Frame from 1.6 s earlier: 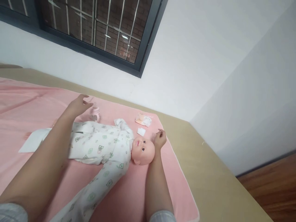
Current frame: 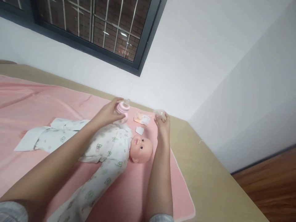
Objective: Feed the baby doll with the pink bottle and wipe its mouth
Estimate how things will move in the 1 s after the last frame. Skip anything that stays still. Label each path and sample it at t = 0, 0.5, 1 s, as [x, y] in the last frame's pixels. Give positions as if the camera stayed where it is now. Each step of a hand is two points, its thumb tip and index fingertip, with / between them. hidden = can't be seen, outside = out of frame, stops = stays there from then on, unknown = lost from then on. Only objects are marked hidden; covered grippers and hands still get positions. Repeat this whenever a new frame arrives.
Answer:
pink baby bottle: [123, 110] [133, 119] [134, 117]
clear bottle cap: [160, 115] [141, 112] [141, 113]
left hand: [124, 116]/[123, 100] [134, 126]/[135, 108] [135, 125]/[135, 106]
right hand: [156, 115]/[164, 112] [136, 117]/[143, 105] [131, 121]/[149, 102]

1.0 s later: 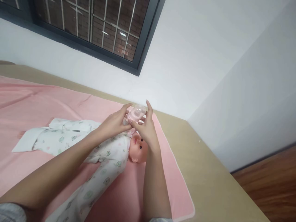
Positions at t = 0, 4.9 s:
pink baby bottle: [133, 117] [151, 128]
clear bottle cap: [140, 112] [160, 125]
right hand: [130, 120]/[147, 101] [168, 133]/[170, 131]

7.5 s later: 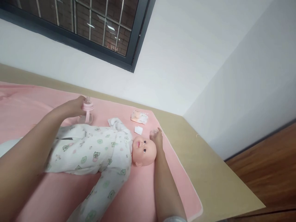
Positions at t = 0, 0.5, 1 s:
left hand: [91, 110]/[88, 103] [88, 116]/[84, 104] [87, 116]/[81, 102]

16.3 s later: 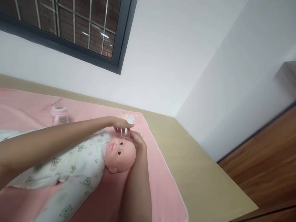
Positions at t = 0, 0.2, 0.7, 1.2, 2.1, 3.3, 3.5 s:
folded white wipe: [124, 131] [122, 132] [120, 127] [109, 126] [103, 148] [108, 141] [108, 139]
left hand: [137, 129]/[129, 136] [130, 121]/[124, 126] [114, 126]/[115, 118] [113, 129]/[109, 128] [108, 148]/[110, 151] [104, 141]/[112, 144] [103, 140]/[112, 143]
right hand: [127, 131]/[127, 132] [128, 131]/[127, 133] [129, 126]/[126, 125] [131, 122]/[123, 121] [127, 130]/[125, 128] stops

